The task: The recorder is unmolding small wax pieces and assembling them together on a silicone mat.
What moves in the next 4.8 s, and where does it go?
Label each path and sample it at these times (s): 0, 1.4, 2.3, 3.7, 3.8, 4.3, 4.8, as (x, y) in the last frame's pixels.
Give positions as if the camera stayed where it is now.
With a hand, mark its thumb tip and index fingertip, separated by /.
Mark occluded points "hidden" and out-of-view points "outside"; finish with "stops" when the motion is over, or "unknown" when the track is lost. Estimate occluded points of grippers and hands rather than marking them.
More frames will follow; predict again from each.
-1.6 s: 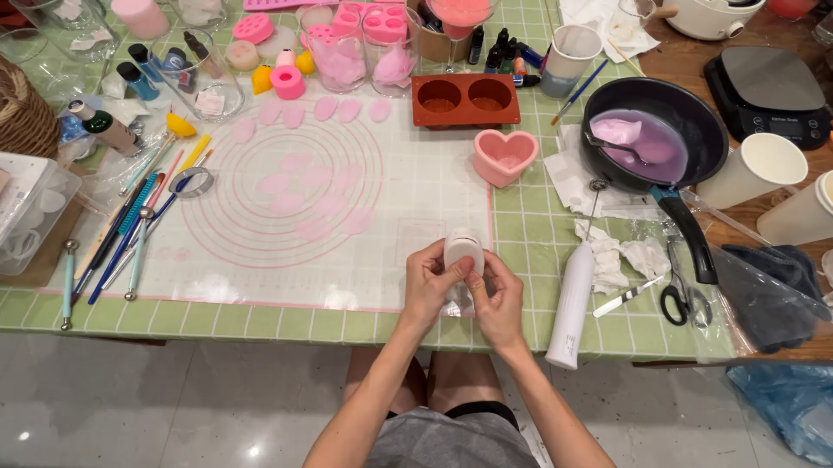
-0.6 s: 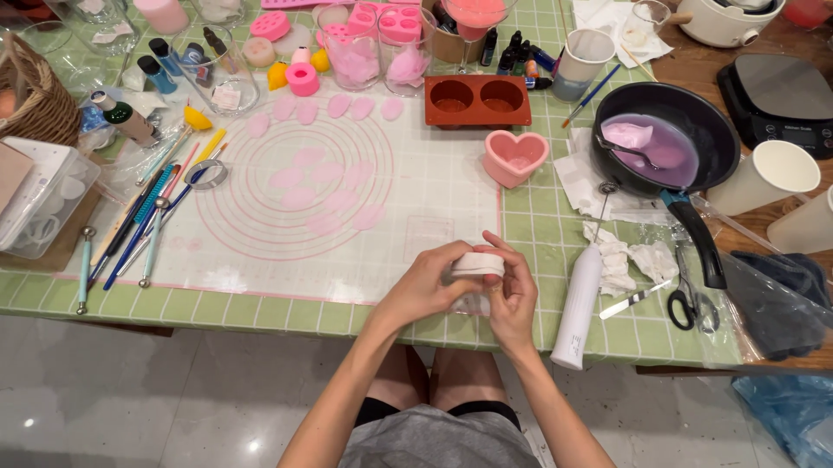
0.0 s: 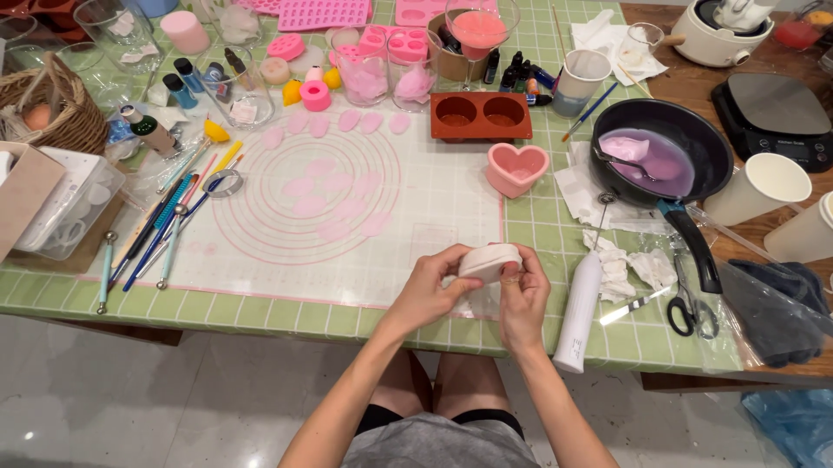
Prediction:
white oval silicone mold half: (489, 256) (653, 19) outside outside outside outside outside
white oval silicone mold half: (492, 269) hidden outside hidden hidden hidden hidden
clear glass beaker with handle: (742, 13) (742, 13) (742, 13) outside (732, 1) (717, 25) (718, 28)
left hand: (480, 284)/(483, 262) (660, 28)/(646, 25) outside outside outside outside outside
right hand: (511, 264)/(504, 249) (775, 55)/(768, 63) (682, 81)/(685, 93) (702, 39)/(693, 41) (698, 43)/(687, 45) (709, 62)/(700, 67) (704, 69)/(694, 74)

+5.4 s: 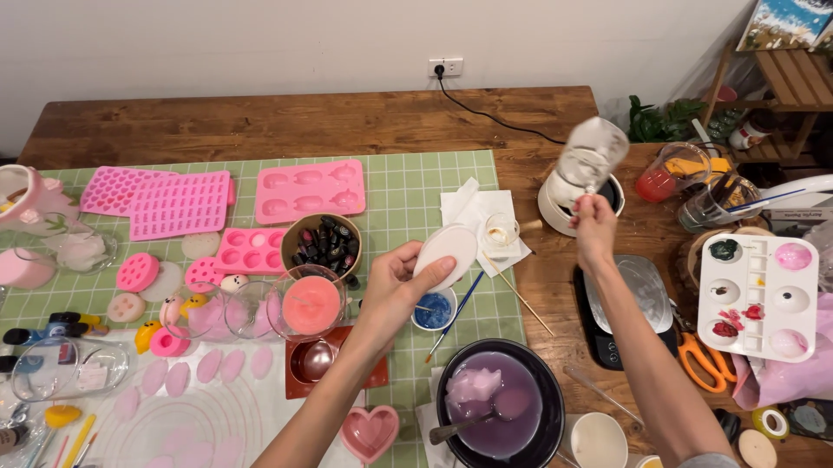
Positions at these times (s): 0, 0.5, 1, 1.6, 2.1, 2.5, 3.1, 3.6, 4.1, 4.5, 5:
white oval silicone mold half: (446, 255) (431, 260) (421, 265) (423, 265) (432, 265) (423, 264) (445, 261) (459, 263) (467, 263) (459, 265) (421, 351)
clear glass beaker with handle: (588, 159) (461, 176) (468, 181) (459, 185) (467, 168) (476, 172) (534, 154) (621, 167) (612, 170) (605, 161) (605, 161)
left hand: (449, 264)/(452, 254) (434, 268)/(438, 254) (424, 273)/(429, 260) (425, 272)/(429, 258) (433, 273)/(437, 261) (427, 271)/(431, 257) (449, 268)/(453, 257) (463, 267)/(468, 259) (473, 269)/(475, 261) (463, 269)/(470, 263) (425, 364)/(430, 351)
right hand: (587, 195)/(578, 201) (474, 206)/(467, 212) (478, 214)/(471, 219) (468, 218)/(460, 225) (472, 203)/(463, 210) (478, 205)/(470, 212) (546, 195)/(535, 203) (626, 206)/(614, 211) (618, 208)/(607, 214) (632, 202)/(632, 200) (432, 335)/(407, 334)

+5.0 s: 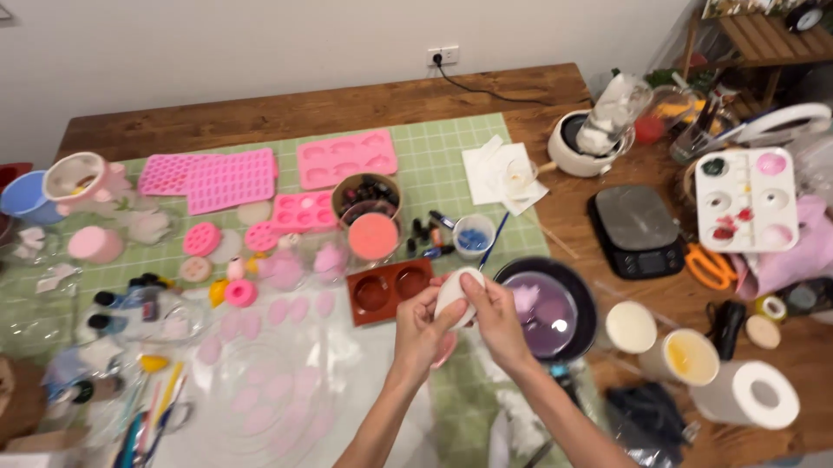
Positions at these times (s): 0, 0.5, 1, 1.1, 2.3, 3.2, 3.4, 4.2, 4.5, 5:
white oval silicone mold half: (458, 294) (381, 419) (365, 455) (359, 456) outside outside stops
left hand: (463, 304)/(465, 295) (381, 432)/(384, 405) outside/(364, 439) outside/(363, 439) outside outside outside outside outside outside
right hand: (468, 278)/(443, 281) (383, 408)/(365, 404) (353, 449)/(343, 442) (347, 455)/(338, 444) outside outside outside outside outside outside

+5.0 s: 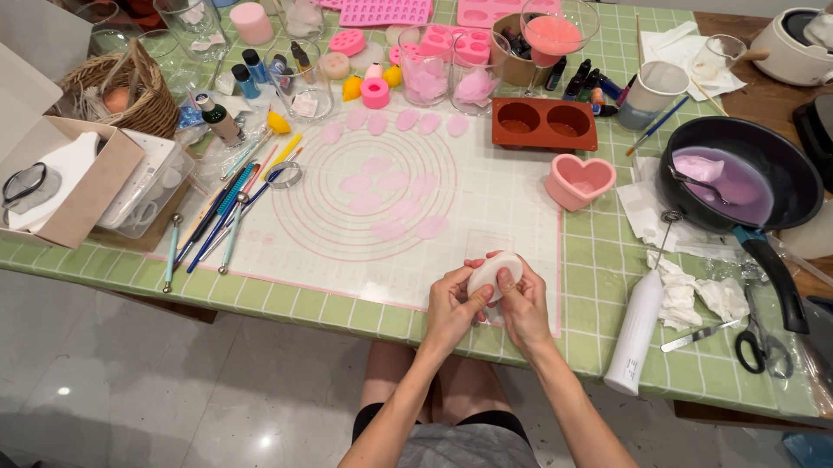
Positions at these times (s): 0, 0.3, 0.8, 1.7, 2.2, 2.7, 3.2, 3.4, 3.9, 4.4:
white oval silicone mold half: (495, 276) (497, 275) (507, 263) (463, 278) hidden hidden hidden hidden hidden hidden
left hand: (491, 287)/(488, 267) (493, 286)/(488, 272) (507, 291)/(497, 265) (470, 291)/(457, 274) (494, 250)/(493, 242) (483, 249)/(481, 250) (488, 250)/(495, 245) (490, 251)/(497, 244) (506, 257)/(507, 246) (511, 257)/(506, 253)
right hand: (504, 269)/(489, 257) (502, 267)/(489, 256) (538, 257)/(510, 240) (536, 259)/(525, 252) (532, 257)/(518, 251) (529, 261)/(517, 259) (538, 259)/(524, 259) (539, 260)/(526, 253) (538, 261)/(534, 255) (531, 260)/(530, 251)

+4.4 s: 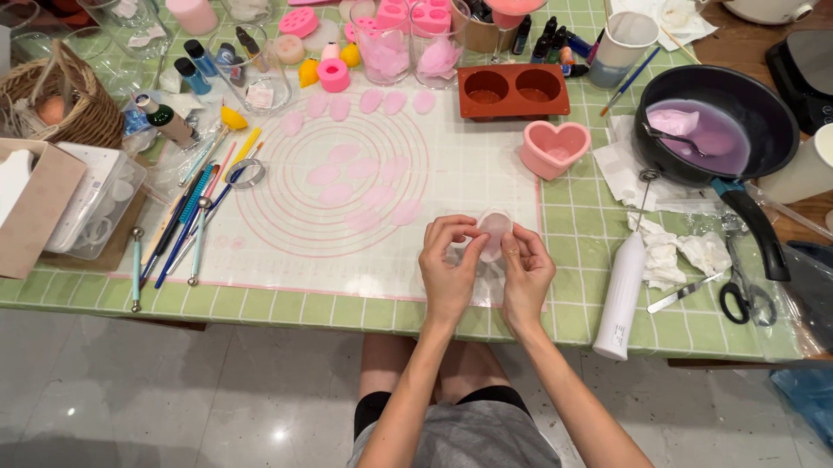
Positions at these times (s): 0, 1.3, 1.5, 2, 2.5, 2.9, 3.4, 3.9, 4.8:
white oval silicone mold half: (495, 231) (476, 219) stops
thin pink wax petal: (495, 235) (480, 244) (480, 245) (479, 253) (482, 256) (484, 257) stops
left hand: (484, 237)/(478, 233) (472, 240)/(459, 217) (470, 241)/(459, 217) (468, 249)/(459, 219) (473, 251)/(464, 222) (476, 251)/(469, 222) stops
right hand: (507, 236)/(505, 227) (496, 246)/(499, 227) (501, 243)/(497, 238) (501, 248)/(497, 242) (502, 252)/(499, 244) (502, 255)/(500, 247) (502, 256)/(504, 249) (505, 261)/(503, 247) (504, 261)/(509, 255)

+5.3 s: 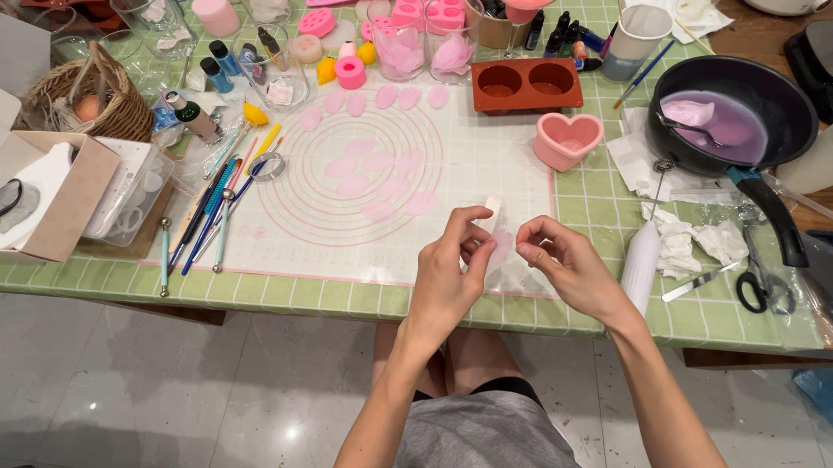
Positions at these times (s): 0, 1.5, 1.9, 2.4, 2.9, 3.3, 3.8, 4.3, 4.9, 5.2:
white oval silicone mold half: (491, 212) (490, 212) (488, 211) (487, 210) (482, 220) (478, 228) stops
thin pink wax petal: (500, 248) (500, 244) (500, 231) (499, 227) (480, 214) (327, 123) hidden hidden hidden hidden
left hand: (490, 243)/(485, 214) (492, 240)/(485, 209) (491, 242)/(481, 213) (487, 231)/(484, 218) (473, 212)/(468, 207) (321, 119)/(317, 116) (317, 123)/(318, 113) (347, 149)/(358, 141) (349, 146)/(359, 140) (354, 148)/(356, 145)
right hand: (518, 249)/(518, 251) (521, 244)/(508, 221) (513, 229)/(509, 216) (507, 225)/(502, 213) (494, 221)/(503, 193) (516, 240)/(515, 229) (515, 240)/(512, 232) (512, 242)/(509, 236) (513, 243)/(509, 238) (502, 247)/(508, 227)

